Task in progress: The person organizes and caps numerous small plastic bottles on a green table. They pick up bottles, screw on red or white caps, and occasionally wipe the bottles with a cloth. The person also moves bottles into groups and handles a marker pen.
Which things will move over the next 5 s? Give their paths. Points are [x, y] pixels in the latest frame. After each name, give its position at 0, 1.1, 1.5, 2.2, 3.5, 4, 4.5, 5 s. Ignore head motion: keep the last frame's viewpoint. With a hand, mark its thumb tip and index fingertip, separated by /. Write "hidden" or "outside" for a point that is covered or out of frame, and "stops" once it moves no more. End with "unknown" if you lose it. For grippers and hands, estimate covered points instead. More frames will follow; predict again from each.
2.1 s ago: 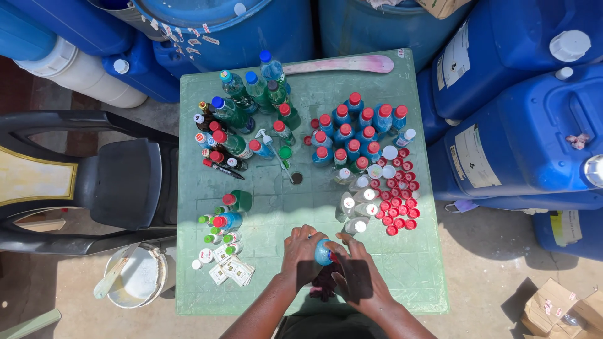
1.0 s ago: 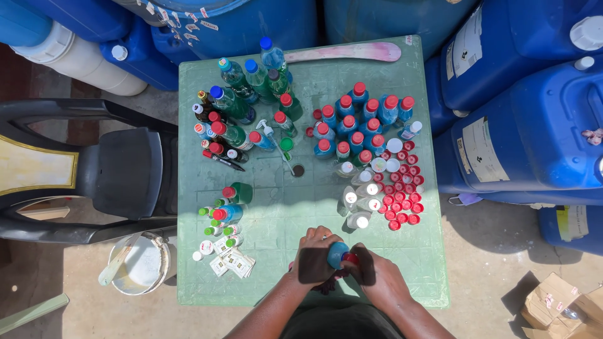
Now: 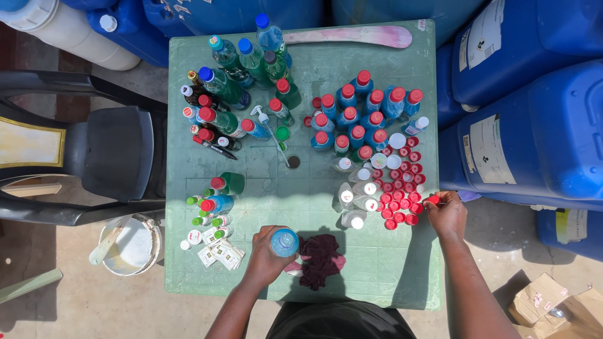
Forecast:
round bottle of blue liquid: [284, 243] [292, 240] [292, 252] [306, 254] [316, 252] [310, 249] [316, 250] [310, 268]
red bottle cap: [412, 219] [412, 219] [407, 205] [368, 242] [345, 239] [337, 240] [338, 246] [326, 271]
left hand: [297, 256]/[289, 233] [309, 254]/[298, 230] [307, 268]/[298, 241] [322, 267]/[309, 240] [323, 264]/[321, 231] [318, 259]/[315, 232] [318, 262]/[319, 237] [316, 285]/[318, 267]
right hand: [429, 202]/[436, 197] [416, 228]/[418, 214] [408, 210]/[409, 205] [370, 247]/[370, 238] [340, 232]/[366, 239] [340, 255]/[336, 228] [337, 240]/[345, 238] [330, 259]/[344, 273]

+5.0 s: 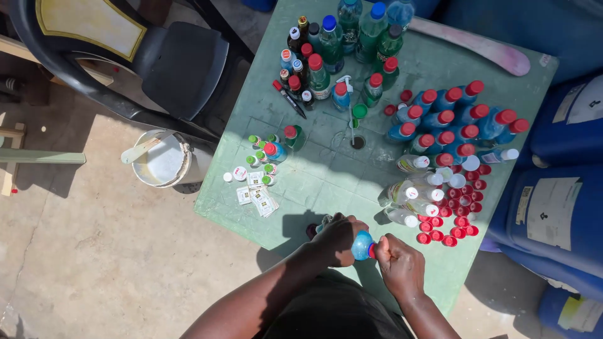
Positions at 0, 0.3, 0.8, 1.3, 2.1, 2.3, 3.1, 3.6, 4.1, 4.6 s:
round bottle of blue liquid: [356, 243] [354, 252] [346, 247] [380, 151] [394, 149] stops
red bottle cap: [374, 250] [378, 248] [370, 250] [384, 149] [400, 145] stops
maroon cloth: [314, 232] [314, 232] [314, 232] [345, 241] [352, 188] [350, 242] stops
small blue bottle with red cap: hidden hidden hidden hidden hidden hidden [358, 167] [387, 170] [392, 171] [392, 171]
flat green bottle with red cap: [293, 137] [293, 137] [293, 137] [293, 137] [293, 137] [293, 137] [293, 133] [297, 136] [362, 165] [372, 163]
green bottle with red cap: [439, 161] [439, 161] [439, 161] [439, 161] [439, 161] [439, 161] [439, 161] [439, 161] [463, 149] [466, 196]
left hand: [351, 261]/[359, 245] [349, 272]/[360, 259] [339, 265]/[356, 250] [391, 167]/[382, 139] [313, 170]/[314, 158] [302, 156]/[302, 140] [296, 138]/[295, 122] [302, 142]/[301, 130] [367, 169]/[371, 156] [370, 171]/[384, 148]
right hand: [381, 242]/[386, 261] [366, 265]/[377, 239] [362, 242]/[373, 260] [354, 256]/[357, 235] [343, 207]/[345, 196] [343, 248]/[344, 240] [360, 172]/[358, 164] [396, 183]/[392, 188] [449, 169]/[439, 150] [470, 207]/[480, 193]

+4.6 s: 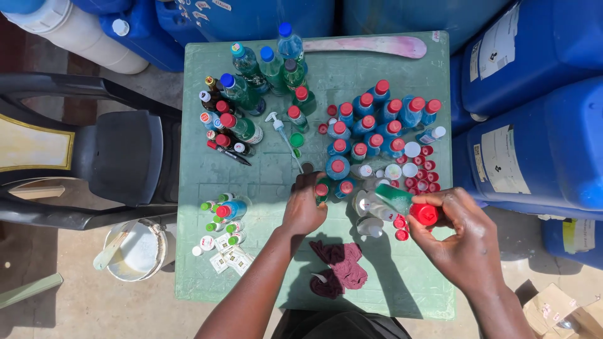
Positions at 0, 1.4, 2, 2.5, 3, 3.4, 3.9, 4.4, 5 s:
green bottle with red cap: [403, 202] [333, 209] stops
green bottle with red cap: [358, 152] [342, 154] [308, 234] [316, 235] [321, 238] [321, 238] [321, 238] [320, 240] [342, 222]
tall blue bottle with blue cap: [290, 45] [290, 45] [290, 45] [310, 33] [400, 152] [376, 149] [359, 150] stops
left hand: [320, 202]/[324, 175] [324, 171]/[322, 153] [312, 238]/[309, 232] [327, 250]/[315, 228] [341, 174]/[318, 158] [344, 154]/[338, 131] [348, 158]/[335, 132] [299, 199]/[299, 175] [316, 220]/[307, 195]
right hand: [405, 218]/[409, 201] [382, 242]/[375, 234] [301, 91]/[304, 57] [312, 22]/[325, 11] [433, 150]/[445, 145] [389, 143]/[397, 137] [355, 156]/[367, 142] [324, 258]/[324, 233] [352, 239]/[343, 233]

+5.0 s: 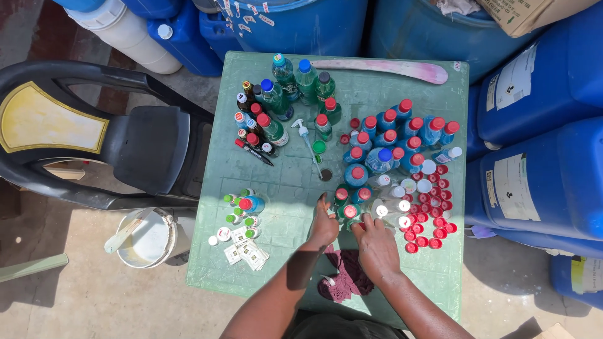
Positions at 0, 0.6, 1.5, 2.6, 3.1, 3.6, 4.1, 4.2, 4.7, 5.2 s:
maroon cloth: [346, 275] [346, 275] [346, 275] [330, 285] [293, 326] [273, 195] [296, 219] [304, 255] [293, 185] [300, 270]
small pale green bottle with red cap: [323, 126] [318, 128] [334, 212] stops
dark green bottle with red cap: [331, 110] [331, 110] [369, 175] [367, 241] stops
left hand: [330, 221]/[324, 197] [328, 125]/[319, 116] [343, 219]/[338, 202] [286, 335]/[281, 315] [284, 320]/[288, 305] [212, 249]/[202, 237] [191, 255]/[191, 238] [192, 253]/[194, 237] [190, 251]/[195, 235] [207, 161]/[198, 142]
right hand: [366, 239]/[358, 232] [357, 238]/[348, 226] [377, 183]/[380, 171] [344, 288]/[342, 282] [296, 327]/[295, 328] [279, 202]/[273, 188] [285, 233]/[282, 211] [293, 267]/[288, 244] [276, 198]/[282, 177] [276, 209]/[282, 188]

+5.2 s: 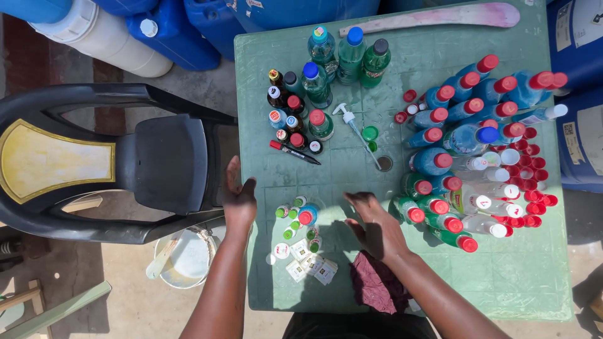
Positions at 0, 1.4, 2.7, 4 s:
maroon cloth: [379, 282] [379, 282] [387, 277] [397, 310]
tall green bottle with blue cap: [317, 85] [373, 187] [392, 189] [392, 189]
white-labelled green bottle with red cap: [320, 124] [432, 255] [379, 243] [341, 268]
left hand: [251, 182]/[235, 161] [378, 195]/[383, 182] [356, 233]/[357, 215] [328, 282]/[342, 245]
right hand: [345, 223]/[346, 196] [432, 267]/[435, 260] [385, 277]/[371, 257] [419, 322]/[397, 297]

